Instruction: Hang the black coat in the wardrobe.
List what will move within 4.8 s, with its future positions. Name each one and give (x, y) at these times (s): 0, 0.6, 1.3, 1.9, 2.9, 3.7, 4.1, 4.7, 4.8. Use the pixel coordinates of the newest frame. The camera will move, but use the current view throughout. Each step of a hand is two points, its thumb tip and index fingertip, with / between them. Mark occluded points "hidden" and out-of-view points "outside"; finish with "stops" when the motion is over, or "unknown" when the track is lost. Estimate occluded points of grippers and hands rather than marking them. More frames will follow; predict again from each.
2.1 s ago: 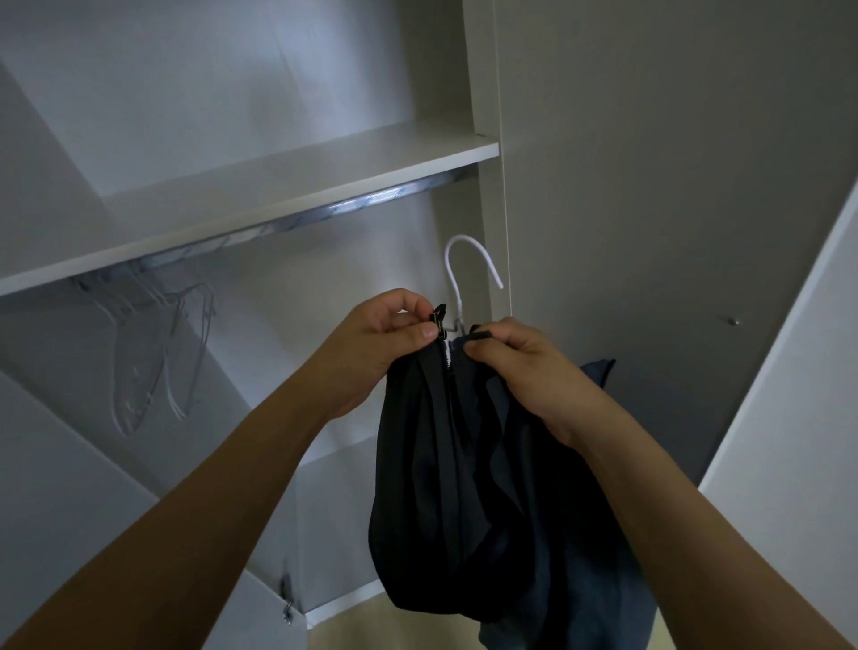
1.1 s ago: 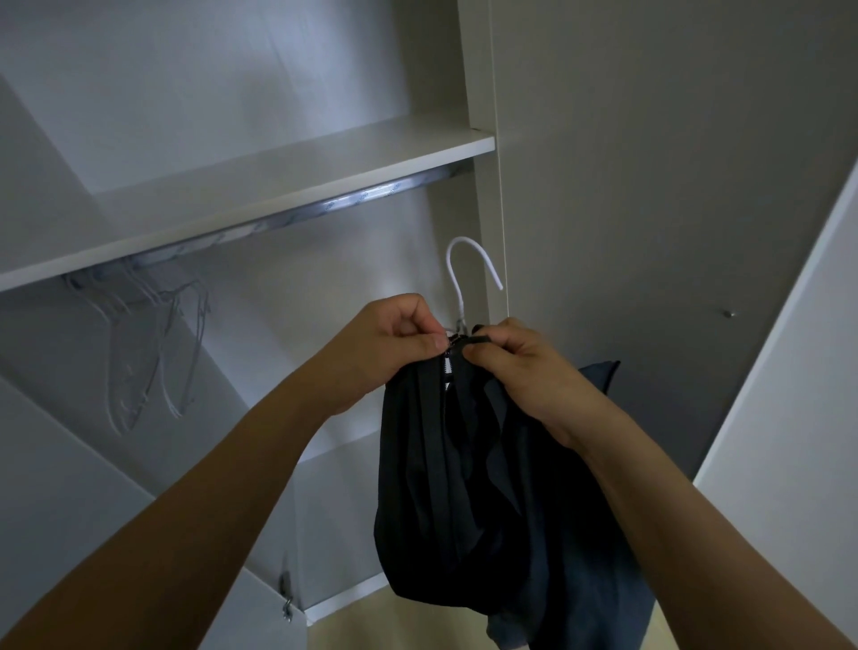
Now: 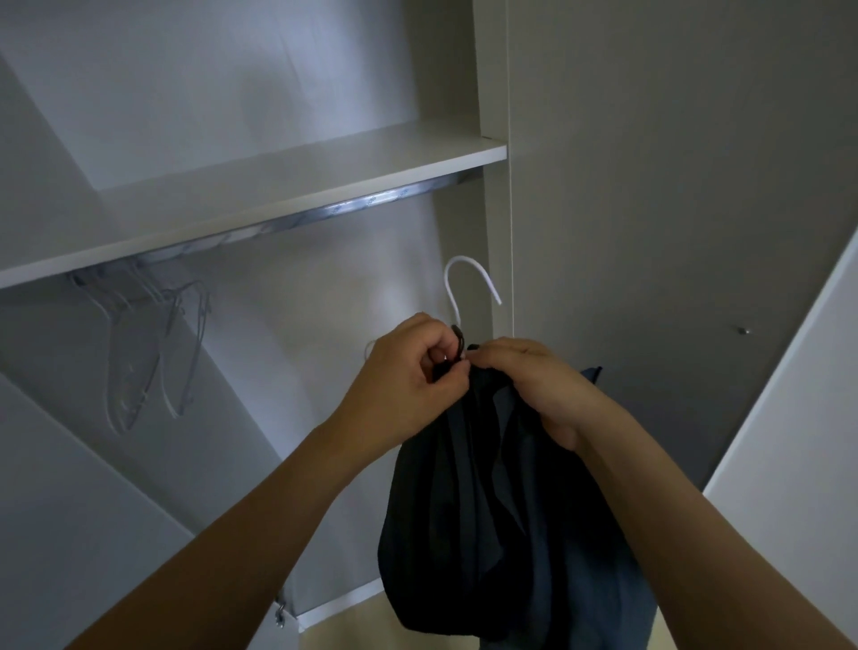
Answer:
black coat: (509, 503) (510, 465) (473, 461) (454, 480) (441, 441) (477, 457) (465, 466) (424, 425) (425, 425)
white wire hanger: (460, 328) (489, 279) (468, 316) (454, 342) (444, 260) (456, 258) (443, 278) (461, 282) (471, 278)
left hand: (460, 364)/(452, 366) (458, 468)/(449, 468) (389, 286)/(400, 281) (359, 290)/(365, 280) (346, 351)/(353, 355) (418, 352)/(432, 389) (377, 450)/(375, 459) (274, 272)/(281, 278) (263, 270)/(264, 275)
right hand: (463, 355)/(455, 371) (471, 290)/(462, 298) (437, 359)/(442, 372) (452, 358)/(447, 377) (456, 290)/(471, 310) (477, 292)/(497, 306) (461, 308)/(485, 322) (462, 294)/(492, 330) (474, 290)/(496, 331)

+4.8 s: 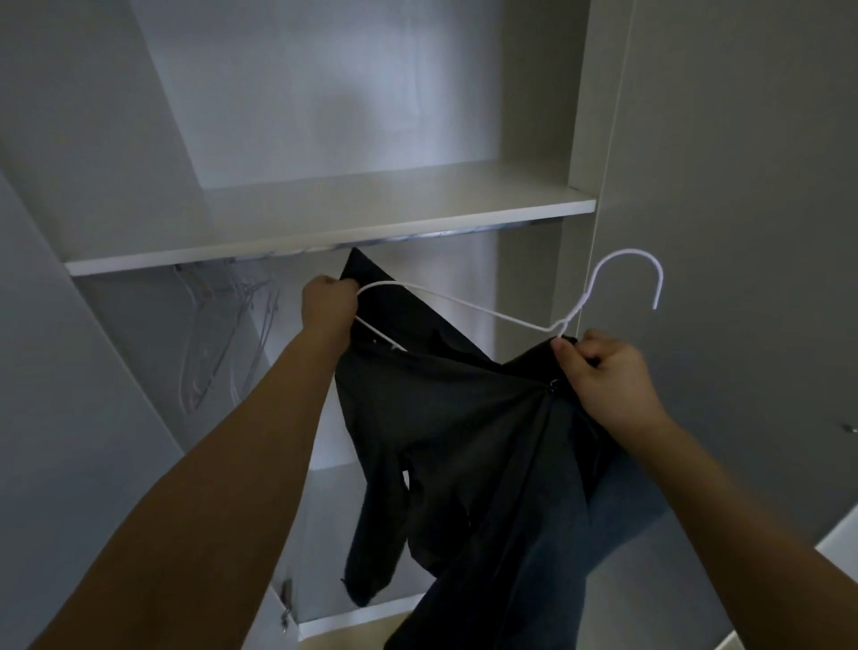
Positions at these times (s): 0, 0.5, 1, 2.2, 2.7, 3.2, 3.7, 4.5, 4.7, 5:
black coat: (489, 462) (510, 467) (521, 467) (540, 467) (550, 490) (541, 478) (507, 527) (505, 590) (503, 597) (490, 603)
white wire hanger: (559, 327) (577, 312) (581, 323) (583, 292) (590, 318) (605, 280) (619, 335) (551, 397) (541, 401) (515, 412)
left hand: (354, 287)/(355, 291) (419, 249)/(412, 264) (439, 258)/(448, 254) (526, 372)/(535, 353) (521, 467)/(516, 437) (482, 522)/(489, 520) (451, 393)/(458, 399) (483, 449)/(483, 444) (474, 448)/(489, 445) (466, 454)/(472, 451)
right hand: (558, 338)/(579, 383) (569, 323)/(587, 364) (578, 330)/(601, 373) (580, 332)/(582, 357) (592, 353)/(587, 381) (611, 317)/(600, 349) (629, 385)/(627, 372) (530, 434)/(528, 459) (518, 442)/(517, 462) (494, 470)/(496, 474)

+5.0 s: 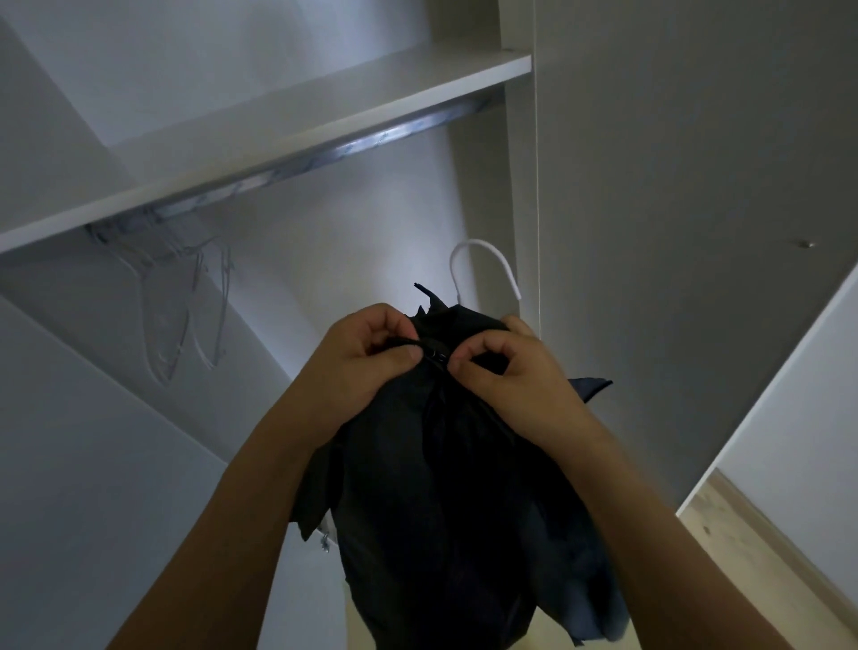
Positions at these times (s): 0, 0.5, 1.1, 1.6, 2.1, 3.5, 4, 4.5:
black coat: (459, 482) (440, 480) (395, 487) (384, 477) (397, 406) (455, 249) (414, 268) (445, 259)
white wire hanger: (460, 300) (440, 327) (383, 363) (364, 360) (374, 265) outside outside outside
left hand: (416, 353)/(420, 348) (401, 365)/(427, 361) (366, 416)/(356, 410) (347, 400)/(351, 398) (353, 311)/(354, 309) outside/(339, 29) (279, 92)/(281, 122) (378, 160)/(333, 207)
right hand: (449, 364)/(448, 365) (443, 385)/(431, 383) (377, 373)/(382, 417) (364, 405)/(365, 408) (374, 276)/(369, 320) outside/(455, 48) outside/(434, 17) outside/(444, 43)

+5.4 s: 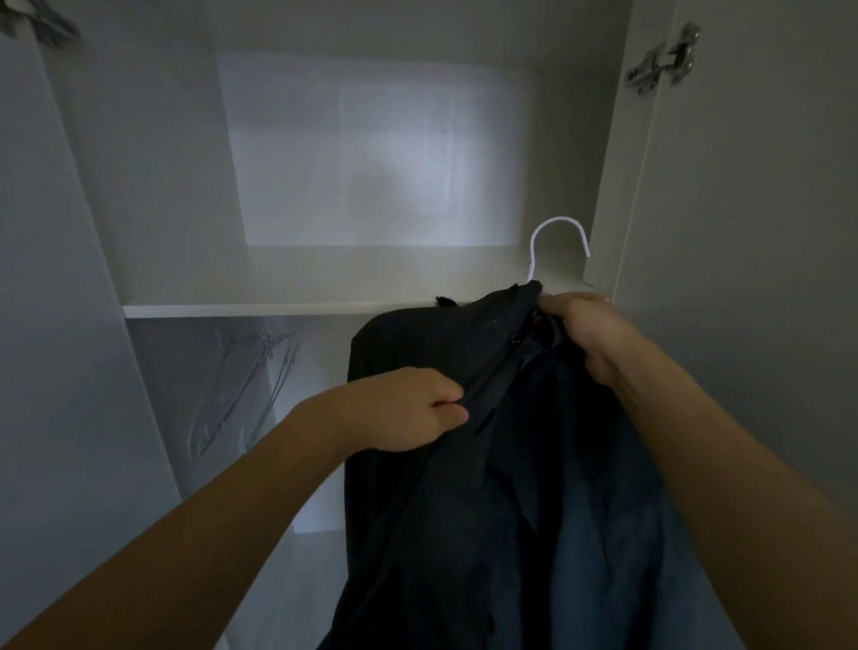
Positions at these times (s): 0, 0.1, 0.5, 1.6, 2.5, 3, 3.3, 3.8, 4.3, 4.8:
black coat: (509, 476) (485, 481) (490, 481) (447, 506) (310, 455) (283, 390) (294, 390) (284, 387) (284, 387) hidden
white wire hanger: (531, 277) (513, 274) (512, 290) (529, 327) (358, 401) (327, 344) (318, 349) (316, 342) (316, 342) hidden
left hand: (465, 410)/(434, 427) (469, 396)/(436, 407) (496, 367)/(473, 389) (435, 355)/(426, 370) (339, 479)/(337, 482) (328, 391)/(326, 396) (321, 395)/(320, 400) (357, 393)/(348, 380) (495, 391)/(496, 370) outside
right hand: (527, 291)/(528, 315) (517, 284)/(516, 310) (517, 299)/(516, 315) (524, 283)/(511, 307) (356, 381)/(348, 368) (338, 341)/(350, 326) (343, 368)/(352, 351) (411, 401)/(412, 374) (570, 440)/(583, 402) unknown

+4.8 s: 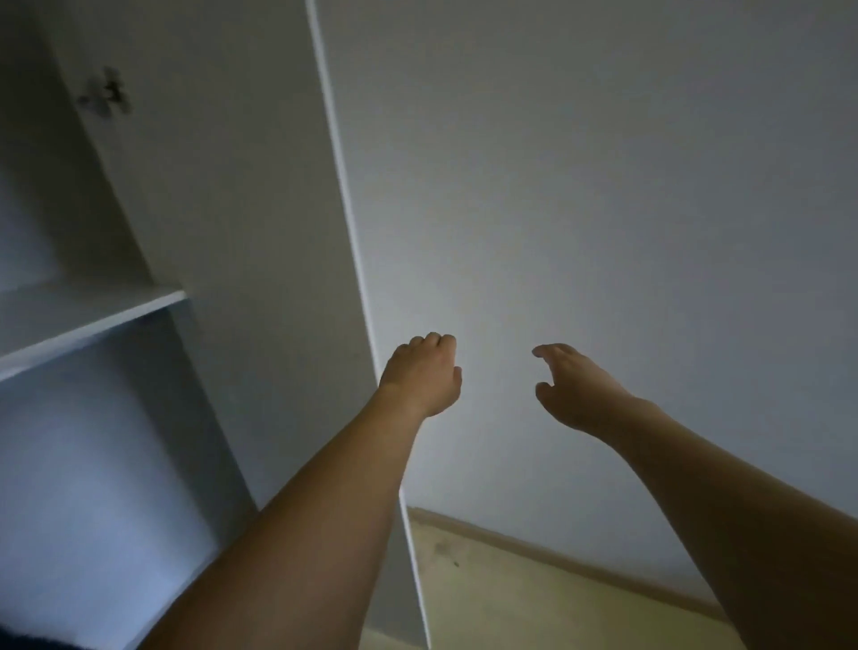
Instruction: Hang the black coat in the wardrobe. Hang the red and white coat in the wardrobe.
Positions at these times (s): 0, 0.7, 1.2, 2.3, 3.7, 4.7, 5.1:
left hand: (454, 363)/(445, 351) outside unknown
right hand: (545, 382)/(536, 347) outside unknown

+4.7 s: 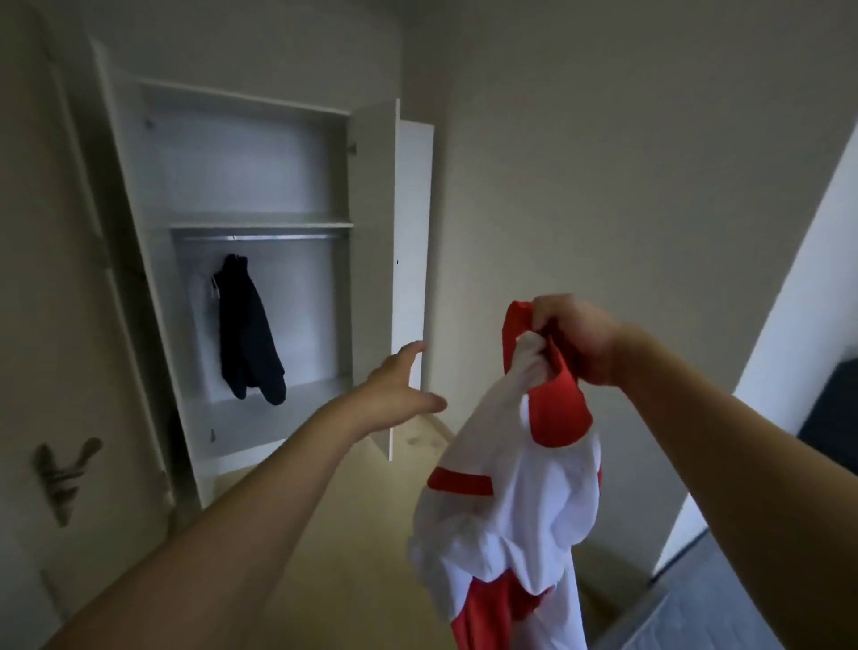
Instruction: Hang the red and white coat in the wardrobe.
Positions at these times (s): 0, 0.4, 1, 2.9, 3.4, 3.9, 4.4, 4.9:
red and white coat: (516, 489) (452, 402) (379, 329) (297, 317) (329, 326) (337, 313) (351, 310) (364, 303)
white wire hanger: hidden hidden hidden (214, 255) (270, 253) (306, 240) (312, 231) (317, 233)
left hand: (446, 402)/(427, 342) (415, 320)/(422, 317) (334, 255)/(332, 261) (218, 261)/(220, 267) (265, 249)/(263, 254) (302, 237)/(299, 247) (307, 226)/(307, 233) (311, 228)/(312, 236)
right hand: (530, 331)/(534, 343) (432, 279)/(433, 275) (365, 233)/(355, 233) (290, 250)/(291, 253) (308, 254)/(307, 258) (319, 235)/(317, 239) (350, 233)/(346, 234) (353, 226)/(349, 228)

